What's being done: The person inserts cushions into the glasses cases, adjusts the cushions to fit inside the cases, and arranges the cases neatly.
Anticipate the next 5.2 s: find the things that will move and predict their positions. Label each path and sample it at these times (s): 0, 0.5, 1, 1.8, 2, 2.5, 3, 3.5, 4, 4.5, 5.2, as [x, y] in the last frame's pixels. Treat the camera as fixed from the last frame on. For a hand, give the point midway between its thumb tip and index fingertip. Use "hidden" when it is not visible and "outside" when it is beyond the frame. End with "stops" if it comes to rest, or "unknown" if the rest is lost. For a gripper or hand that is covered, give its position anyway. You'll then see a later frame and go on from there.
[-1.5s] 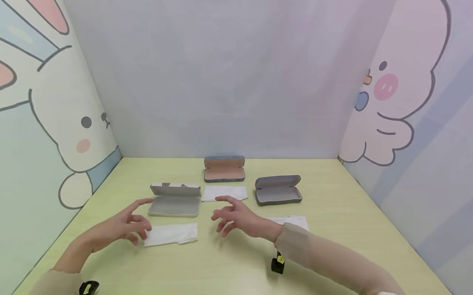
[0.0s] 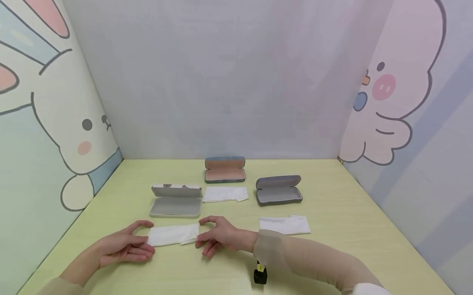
folded white cloth cushion: [174, 234] [174, 235] [175, 235] [173, 227] [172, 219] [172, 208] stops
left hand: [145, 235] [148, 234] [150, 235] [149, 227] [148, 219] [149, 207] [151, 206] [153, 206] [152, 205] [149, 207] [148, 194]
right hand: [194, 234] [193, 233] [193, 234] [192, 227] [191, 220] [193, 208] [192, 208] [193, 207] [194, 208] [199, 207] [196, 199]

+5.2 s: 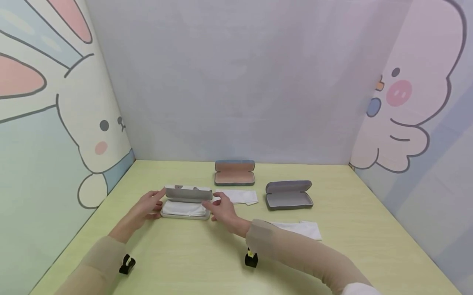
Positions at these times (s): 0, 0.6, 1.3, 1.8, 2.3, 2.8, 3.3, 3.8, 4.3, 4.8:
left hand: [160, 194] [163, 197] [166, 197] [165, 194] [164, 191] [163, 190] [166, 196] [163, 207] stops

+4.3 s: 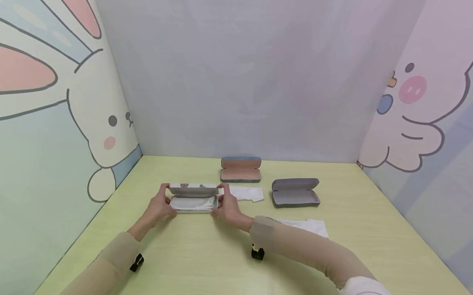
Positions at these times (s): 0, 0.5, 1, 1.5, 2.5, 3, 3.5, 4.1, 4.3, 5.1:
left hand: [170, 203] [171, 203] [171, 203] [170, 203] [171, 204] [171, 204] [171, 205] [171, 208] [171, 208] [219, 196]
right hand: [213, 202] [214, 202] [214, 202] [214, 202] [213, 203] [213, 203] [214, 204] [215, 208] [214, 208] [247, 193]

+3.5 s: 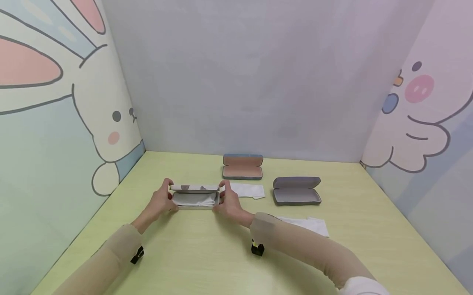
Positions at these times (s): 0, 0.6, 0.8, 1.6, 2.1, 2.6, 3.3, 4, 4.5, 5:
folded white cloth cushion: [308, 225] [308, 225] [308, 225] [308, 225] [308, 225] [308, 225] [308, 225] [309, 224] [309, 225] [309, 216]
left hand: [173, 200] [173, 203] [172, 203] [220, 193] [261, 214] [279, 222] [278, 224] [280, 224] [283, 226] [283, 215]
right hand: [215, 200] [216, 204] [215, 204] [248, 190] [301, 195] [327, 217] [330, 228] [327, 229] [327, 232] [330, 220]

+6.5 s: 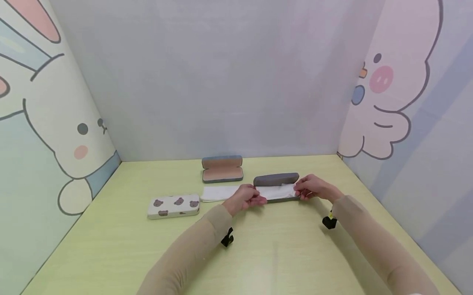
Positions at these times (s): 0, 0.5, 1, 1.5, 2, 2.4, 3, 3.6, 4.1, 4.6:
right hand: [296, 192] [297, 191] [303, 184] [299, 186] stops

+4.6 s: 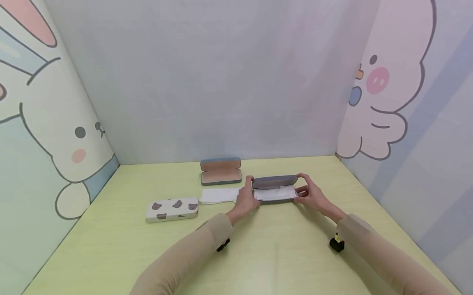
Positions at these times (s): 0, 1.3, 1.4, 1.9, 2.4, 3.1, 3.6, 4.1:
left hand: [257, 192] [257, 194] [257, 194] [257, 194] [257, 196] [257, 199] [260, 199] [237, 186]
right hand: [297, 189] [298, 190] [298, 191] [298, 192] [298, 193] [299, 197] [301, 199] [292, 178]

